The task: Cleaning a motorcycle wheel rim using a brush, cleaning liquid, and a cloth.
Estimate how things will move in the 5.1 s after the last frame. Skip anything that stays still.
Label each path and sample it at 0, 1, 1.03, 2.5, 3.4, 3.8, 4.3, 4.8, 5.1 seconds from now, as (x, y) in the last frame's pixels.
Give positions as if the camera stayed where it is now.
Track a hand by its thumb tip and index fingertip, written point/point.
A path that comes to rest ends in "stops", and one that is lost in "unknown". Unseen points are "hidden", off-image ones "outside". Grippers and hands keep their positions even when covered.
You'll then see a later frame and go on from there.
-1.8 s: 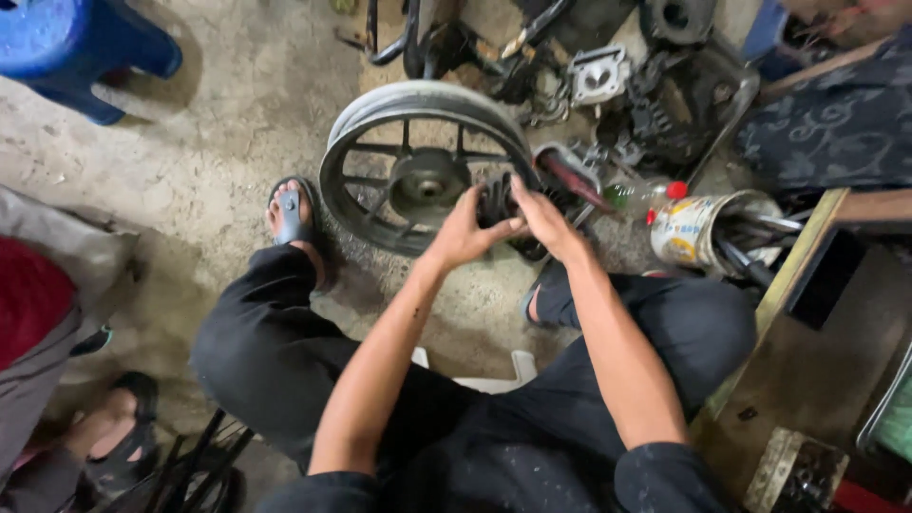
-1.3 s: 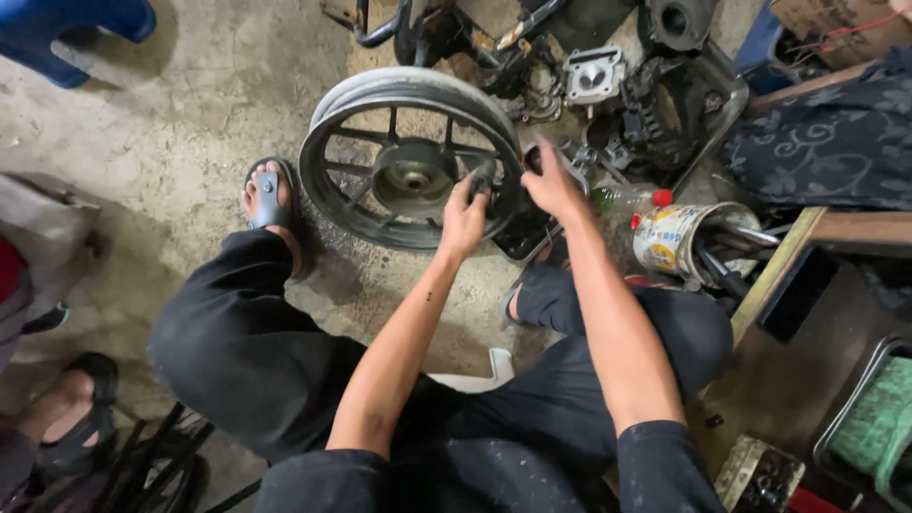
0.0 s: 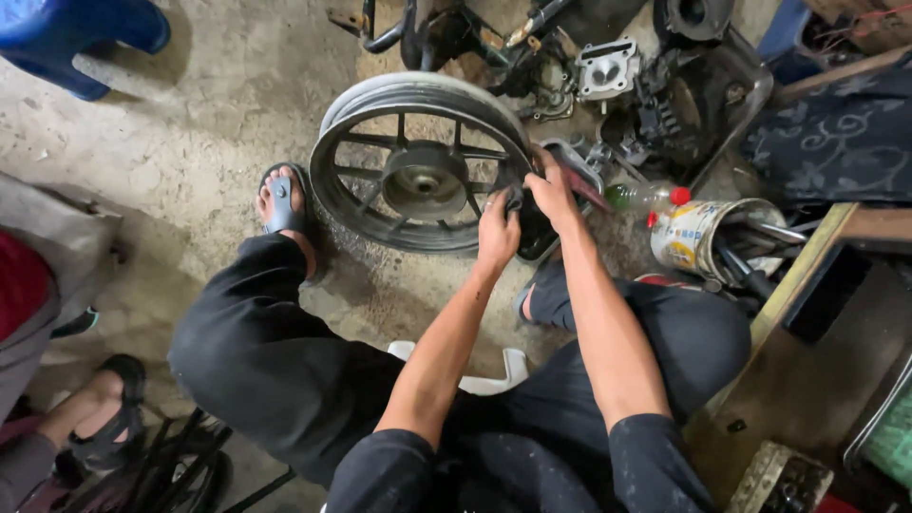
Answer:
dark cleaning cloth: (510, 197) (500, 185) (501, 186) (508, 185) (510, 203) (517, 193) (515, 204) (521, 211) (499, 238)
left hand: (514, 213)/(515, 189) (508, 213)/(505, 178) (508, 211)/(505, 178) (518, 187)/(514, 186) (511, 211)/(508, 210) (519, 199)/(521, 187) (522, 212)/(520, 198) (537, 220)/(530, 201) (508, 251)/(510, 235)

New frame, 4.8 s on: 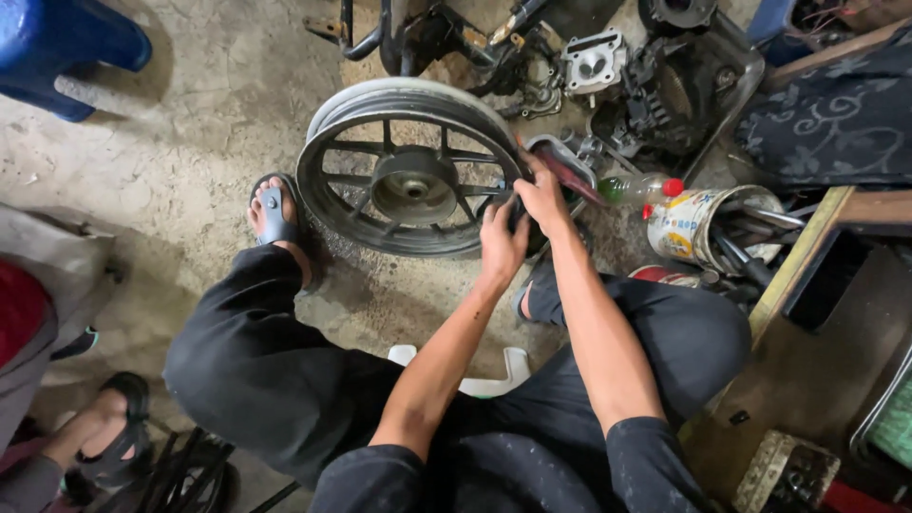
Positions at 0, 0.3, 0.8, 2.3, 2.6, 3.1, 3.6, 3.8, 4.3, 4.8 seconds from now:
dark cleaning cloth: (510, 211) (491, 239) (501, 229) (481, 241) (499, 219) (463, 238) (478, 220) (472, 221) (477, 183) (482, 184)
left hand: (527, 220)/(518, 200) (501, 252)/(502, 235) (512, 246)/(514, 226) (480, 261)/(479, 237) (507, 230)/(505, 219) (472, 242)/(469, 234) (474, 209)/(467, 197) (470, 199)/(461, 198) (381, 130)/(344, 95) (387, 154)/(339, 100)
right hand: (513, 187)/(511, 151) (510, 188)/(511, 151) (512, 191)/(512, 154) (516, 189)/(517, 154) (518, 191)/(519, 155) (514, 189)/(515, 153) (524, 189)/(533, 161) (465, 240)/(468, 196) (479, 202)/(478, 192) (476, 196)/(480, 191)

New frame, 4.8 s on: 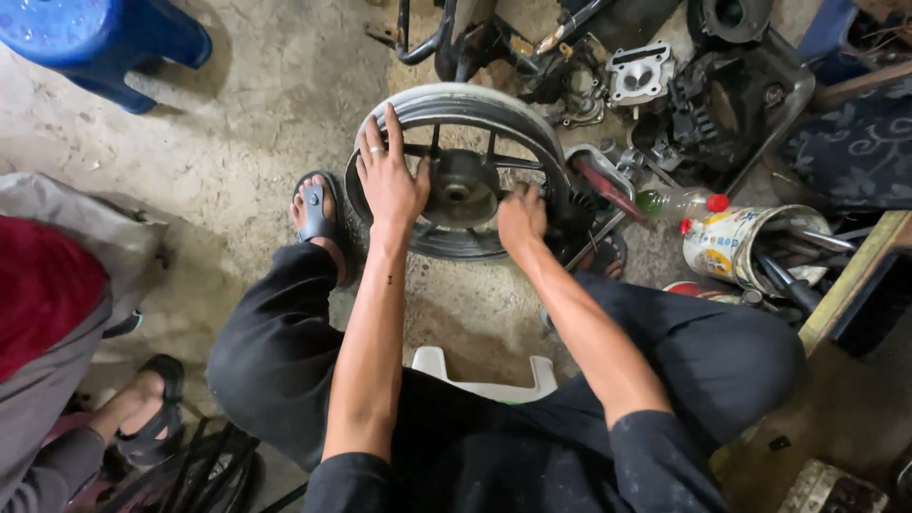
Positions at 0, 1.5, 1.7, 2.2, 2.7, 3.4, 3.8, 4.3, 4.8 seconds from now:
dark cleaning cloth: (519, 194) (511, 223) (508, 223) (512, 225) (502, 222) (513, 217) (514, 225) (467, 264) (487, 258)
right hand: (512, 205)/(516, 200) (504, 229)/(508, 214) (504, 225)/(506, 217) (510, 226)/(512, 218) (492, 232)/(490, 214) (508, 223)/(508, 213) (510, 243)/(509, 218) (467, 277)/(457, 258) (483, 277)/(476, 257)

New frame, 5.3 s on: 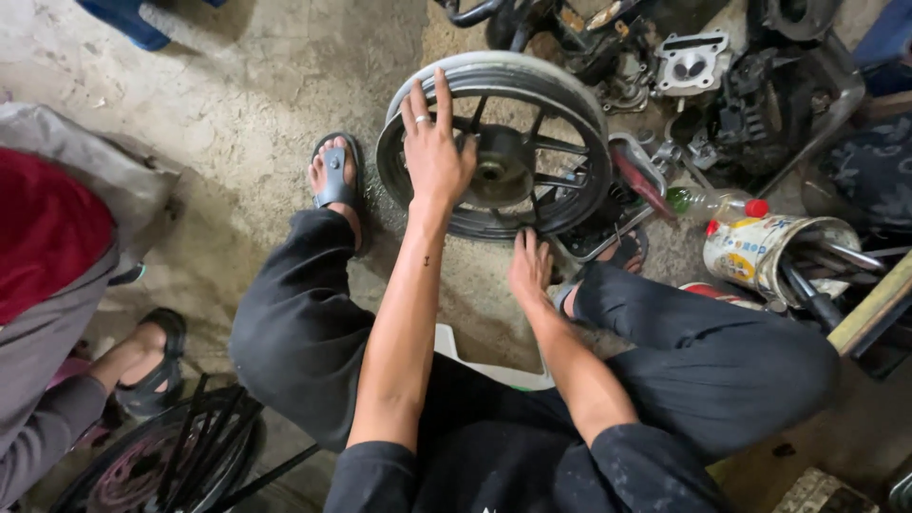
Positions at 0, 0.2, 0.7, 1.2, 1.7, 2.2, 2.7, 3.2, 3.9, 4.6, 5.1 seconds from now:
dark cleaning cloth: (532, 239) (484, 241) (497, 241) (461, 223) (473, 224) (482, 228) (459, 219) (436, 209) (479, 231) (509, 233) (509, 239)
left hand: (469, 139)/(438, 75) (471, 140)/(442, 74) (468, 140)/(440, 73) (469, 139)/(444, 71) (426, 150)/(412, 96) stops
right hand: (518, 257)/(521, 233) (478, 253)/(476, 234) (486, 253)/(488, 230) (458, 245)/(448, 215) (461, 240)/(459, 220) (470, 228)/(481, 222) (414, 218)/(416, 195) (430, 225)/(428, 205) (465, 245)/(469, 220) (492, 248)/(493, 222) (490, 247)/(491, 232)

